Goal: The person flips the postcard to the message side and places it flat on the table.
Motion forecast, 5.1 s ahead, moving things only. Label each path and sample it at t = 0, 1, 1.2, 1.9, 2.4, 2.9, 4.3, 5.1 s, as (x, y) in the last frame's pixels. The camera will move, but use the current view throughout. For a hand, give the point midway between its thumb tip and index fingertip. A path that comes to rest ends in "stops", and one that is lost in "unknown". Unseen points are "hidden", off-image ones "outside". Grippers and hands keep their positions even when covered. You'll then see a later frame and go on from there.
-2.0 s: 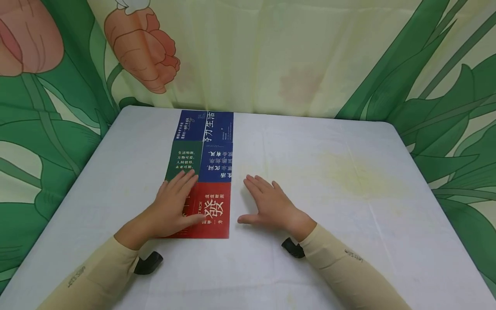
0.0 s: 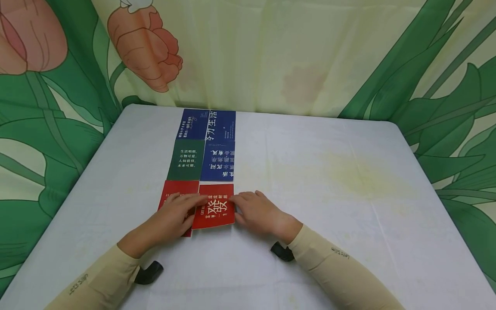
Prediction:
red postcard with one large character: (215, 207) (212, 200) (212, 197) (215, 190) (215, 192) (216, 196) (215, 205) (214, 208)
left hand: (204, 212) (201, 196) (201, 192) (197, 187) (199, 189) (201, 193) (201, 201) (200, 204)
right hand: (233, 209) (233, 197) (233, 193) (237, 188) (236, 191) (236, 192) (233, 197) (232, 201)

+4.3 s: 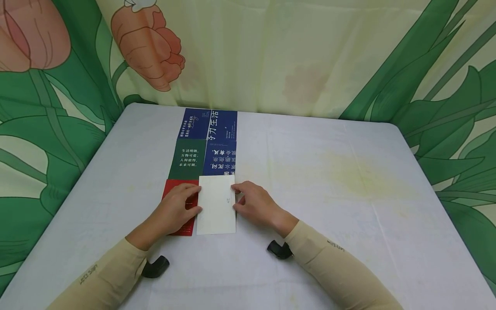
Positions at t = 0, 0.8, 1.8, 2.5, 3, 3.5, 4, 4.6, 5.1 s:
left hand: (203, 200) (202, 204) (204, 204) (204, 203) (204, 204) (203, 187) (210, 165) stops
right hand: (235, 197) (234, 201) (234, 201) (232, 203) (233, 202) (242, 182) (238, 164) (232, 163) (231, 167)

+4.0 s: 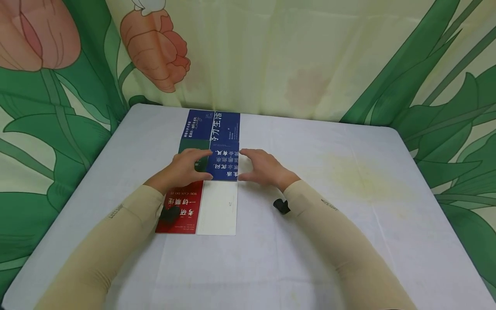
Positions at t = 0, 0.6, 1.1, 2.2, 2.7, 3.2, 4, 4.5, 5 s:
blue postcard with rows of white characters: (223, 161) (223, 161) (223, 161) (224, 159) (223, 155) (224, 154) (223, 152) (224, 144) (225, 141)
left hand: (213, 165) (218, 163) (217, 166) (216, 166) (216, 164) (216, 162) (213, 159) (211, 147) (210, 140)
right hand: (241, 164) (235, 163) (234, 167) (236, 164) (236, 160) (237, 157) (239, 156) (244, 146) (243, 143)

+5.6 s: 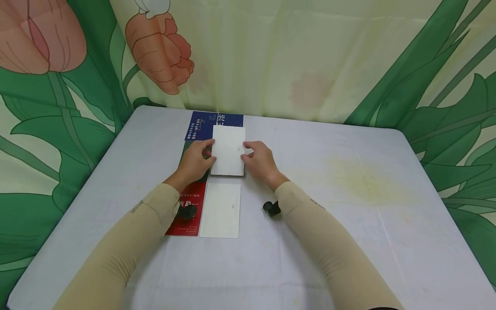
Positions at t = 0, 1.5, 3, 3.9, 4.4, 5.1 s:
blue postcard with rows of white characters: (228, 151) (227, 161) stops
left hand: (217, 149) (218, 161) (219, 165) (217, 130) (223, 131) (223, 135)
right hand: (245, 149) (241, 161) (238, 162) (244, 131) (237, 131) (237, 136)

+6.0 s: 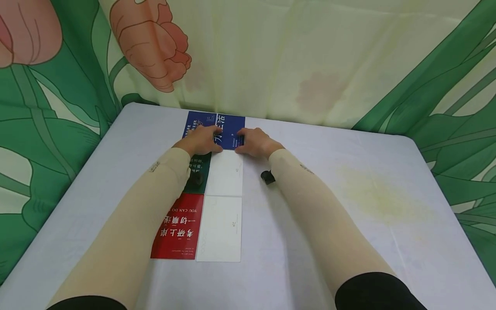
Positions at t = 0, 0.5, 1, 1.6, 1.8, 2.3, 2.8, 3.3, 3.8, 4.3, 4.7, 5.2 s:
blue postcard with large white calligraphy: (230, 133) (230, 133) (230, 133) (226, 128) (229, 127) (231, 119) (229, 120) (231, 121) (231, 125) (230, 129) stops
left hand: (223, 140) (224, 141) (223, 139) (220, 127) (220, 122) (216, 111) (217, 115) (220, 118) (221, 124) (221, 128) stops
right hand: (239, 142) (239, 141) (239, 141) (239, 129) (241, 129) (251, 112) (246, 114) (245, 119) (244, 125) (242, 130) (241, 134) (241, 136)

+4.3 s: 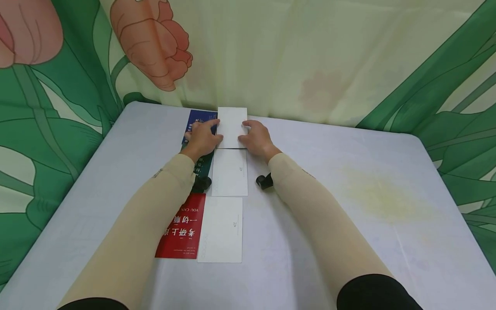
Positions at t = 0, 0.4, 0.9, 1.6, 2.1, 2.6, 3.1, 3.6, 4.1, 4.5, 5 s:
left hand: (223, 127) (222, 130) (222, 131) (224, 128) (211, 147) (185, 207) (176, 233) (173, 242) (171, 242) (167, 232) (163, 231)
right hand: (244, 129) (242, 132) (243, 135) (242, 131) (239, 146) (217, 200) (196, 237) (192, 246) (191, 241) (191, 234) (193, 228)

